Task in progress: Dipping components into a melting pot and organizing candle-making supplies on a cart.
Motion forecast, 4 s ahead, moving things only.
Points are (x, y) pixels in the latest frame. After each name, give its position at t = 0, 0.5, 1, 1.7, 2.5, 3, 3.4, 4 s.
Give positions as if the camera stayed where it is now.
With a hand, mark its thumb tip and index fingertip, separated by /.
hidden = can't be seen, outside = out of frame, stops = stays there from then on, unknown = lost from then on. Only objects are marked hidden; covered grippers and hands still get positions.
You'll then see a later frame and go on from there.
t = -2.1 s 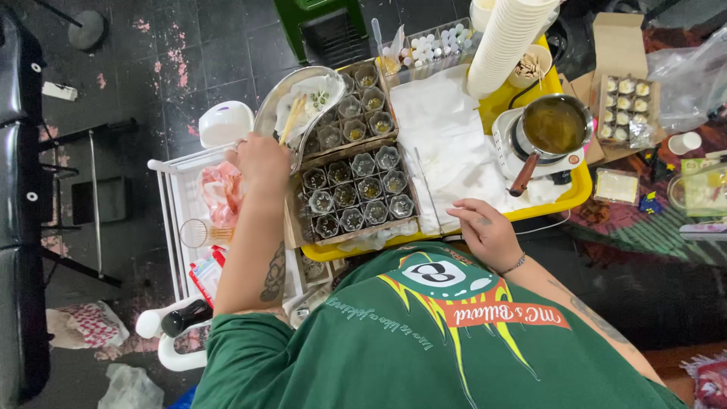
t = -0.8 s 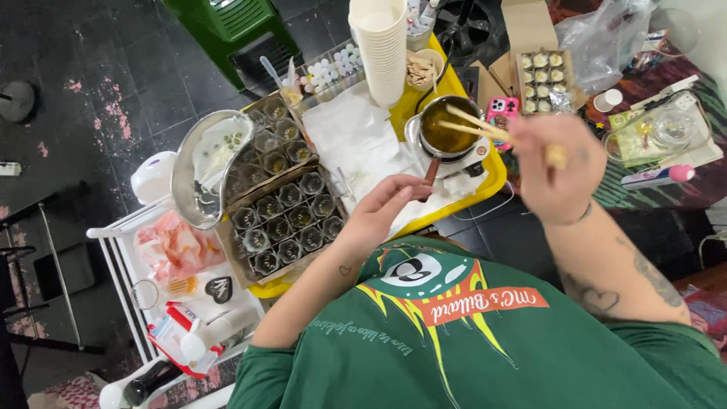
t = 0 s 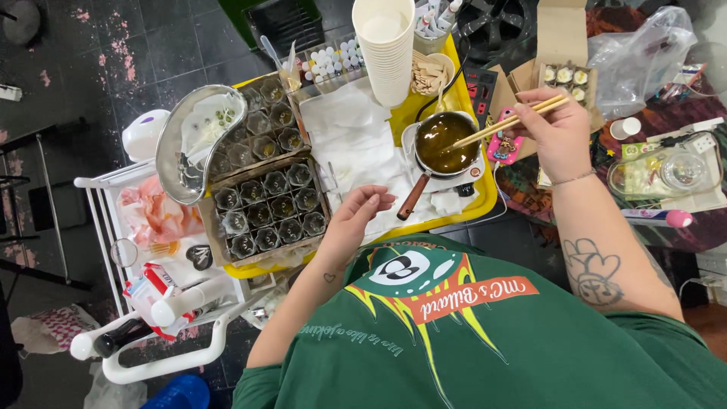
pair of wooden chopsticks: (509, 123) (509, 123) (507, 151) (533, 139) (516, 142) (513, 127) (506, 149) (530, 170)
left hand: (374, 199)/(386, 192) (376, 198)/(387, 192) (377, 197)/(387, 191) (374, 201)/(384, 195) (365, 202)/(376, 196) (188, 192)/(177, 182) (167, 175)/(164, 175) (173, 182)/(171, 177)
right hand: (519, 109)/(522, 98) (515, 122)/(516, 112) (513, 147)/(511, 140) (540, 132)/(538, 124) (515, 139)/(514, 133) (520, 125)/(521, 120) (504, 138)/(507, 140) (533, 164)/(529, 174)

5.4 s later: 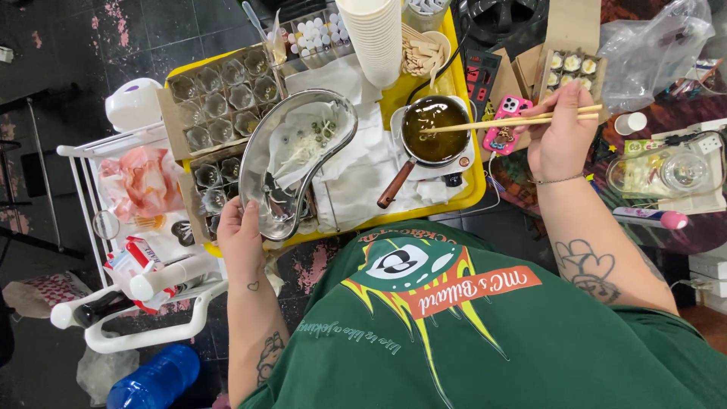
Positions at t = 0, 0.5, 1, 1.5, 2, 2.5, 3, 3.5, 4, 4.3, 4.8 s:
pair of wooden chopsticks: (511, 120) (521, 113) (533, 106) (534, 108) (541, 101) (460, 120) (550, 121) (491, 143) (487, 138) (488, 132) (492, 126)
kidney-shaped steel tray: (292, 157) (297, 159) (307, 162) (311, 162) (319, 158) (365, 158) (347, 160) (312, 166) stops
small wick with metal tab: hidden (425, 126) (430, 117) (433, 119) (433, 112) (362, 147) hidden hidden hidden hidden hidden
left hand: (252, 202)/(253, 195) (257, 202)/(258, 195) (263, 201)/(264, 194) (267, 201)/(267, 193) (275, 195)/(274, 186) (308, 192)/(307, 181) (294, 198)/(295, 188) (267, 210)/(267, 202) stops
right hand: (579, 85)/(555, 100) (600, 74)/(569, 95) (629, 66)/(592, 89) (624, 77)/(591, 93) (639, 68)/(601, 94) (518, 74)/(501, 85) (642, 107)/(612, 100) (475, 134)/(486, 136) (476, 143)/(479, 145) (494, 117)/(493, 140) (556, 83)/(530, 105)

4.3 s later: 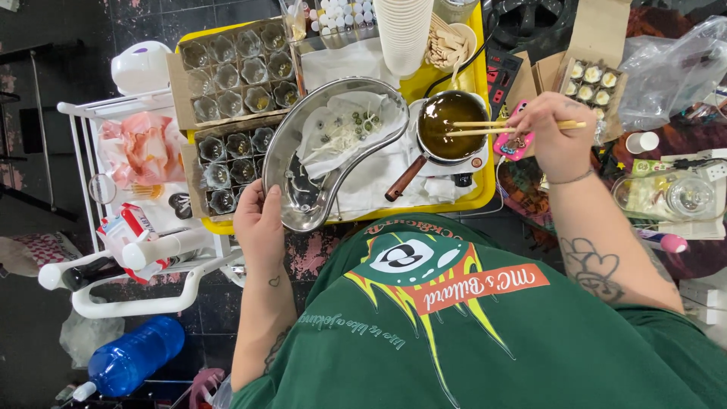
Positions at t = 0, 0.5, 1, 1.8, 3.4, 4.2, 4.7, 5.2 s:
pair of wooden chopsticks: (515, 127) (516, 122) (537, 113) (542, 113) (550, 112) (474, 113) (566, 129) (524, 135)
kidney-shaped steel tray: (327, 145) (328, 145) (326, 144) (331, 143) (331, 143) (367, 150) (347, 147) (339, 147)
small wick with metal tab: hidden hidden (443, 120) (448, 117) (451, 117) (376, 134) hidden hidden
left hand: (275, 189)/(275, 178) (275, 188)/(275, 179) (274, 187)/(273, 176) (278, 186)/(278, 176) (277, 185)/(277, 175) (303, 189)/(303, 177) (291, 187)/(294, 177) (283, 188)/(284, 179)
right hand: (524, 112)/(518, 136) (588, 83)/(558, 103) (626, 78)/(593, 95) (641, 78)/(604, 95) (646, 78)/(610, 95) (547, 63)/(519, 92) (666, 102)/(632, 110) (502, 136)/(519, 136)

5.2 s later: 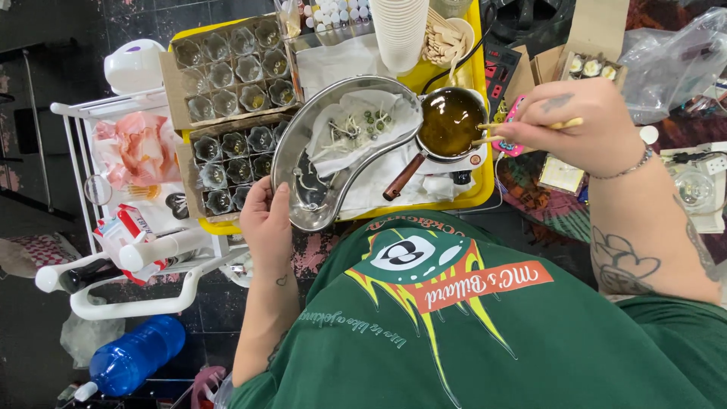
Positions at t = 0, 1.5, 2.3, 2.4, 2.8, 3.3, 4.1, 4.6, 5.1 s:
pair of wooden chopsticks: (527, 130) (534, 109) (557, 101) (548, 105) (547, 103) (547, 105) (506, 104) (535, 130) (508, 121)
small wick with metal tab: hidden (439, 115) (449, 104) (449, 110) (450, 113) (450, 117) hidden hidden hidden
right hand: (505, 131)/(522, 130) (629, 72)/(596, 87) (655, 70)/(616, 84) (649, 69)/(613, 85) (643, 69)/(609, 84) (642, 67)/(608, 84) (576, 74)/(541, 106) (560, 108)/(553, 127) (536, 98)/(521, 116)

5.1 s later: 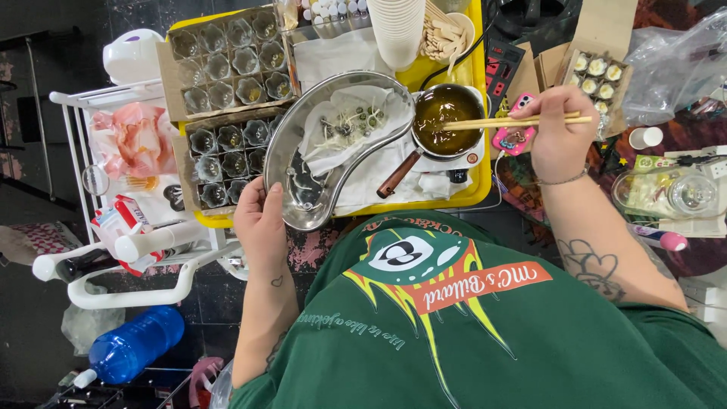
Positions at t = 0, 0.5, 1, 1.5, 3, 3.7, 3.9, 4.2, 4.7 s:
pair of wooden chopsticks: (515, 123) (520, 117) (547, 106) (550, 108) (555, 136) (545, 112) (546, 109) (571, 102) (571, 107)
kidney-shaped steel tray: (331, 142) (331, 141) (332, 140) (333, 140) (355, 135) (352, 127) stops
left hand: (276, 187)/(276, 176) (276, 186)/(276, 175) (278, 185)/(277, 175) (277, 186)/(277, 176) (293, 172)/(295, 162) (295, 169)/(295, 158) (294, 169)/(293, 158) (294, 164)/(294, 154) (297, 162)/(297, 153)
right hand: (545, 99)/(528, 118) (601, 78)/(571, 93) (641, 74)/(608, 86) (650, 71)/(613, 85) (552, 130)/(547, 131) (618, 71)/(585, 94) (637, 72)/(602, 92) (673, 73)/(631, 89) (676, 72)/(635, 90)

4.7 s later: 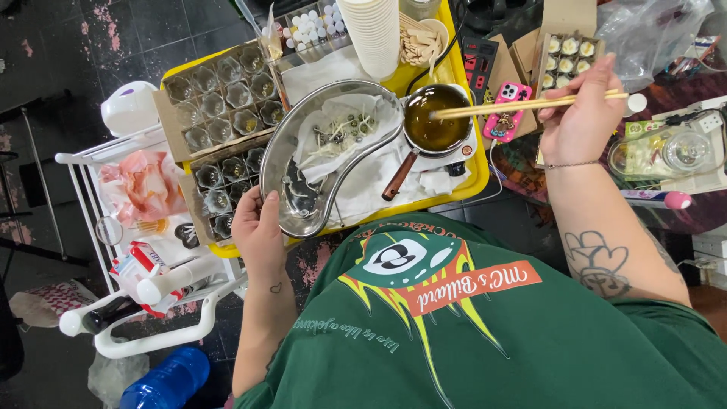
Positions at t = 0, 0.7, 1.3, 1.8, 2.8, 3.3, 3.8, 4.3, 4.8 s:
pair of wooden chopsticks: (528, 105) (538, 96) (490, 121) (505, 135) (517, 112) (500, 126) (503, 121) (507, 115) (499, 121)
kidney-shaped steel tray: (324, 149) (326, 154) (339, 157) (321, 152) stops
right hand: (619, 60)/(586, 81) (641, 55)/(600, 79) (569, 91)/(526, 119) (513, 117)/(509, 136) (603, 70)/(580, 74) (495, 121)/(487, 123) (544, 71)/(530, 80) (582, 71)/(563, 76) (487, 96)/(486, 103)

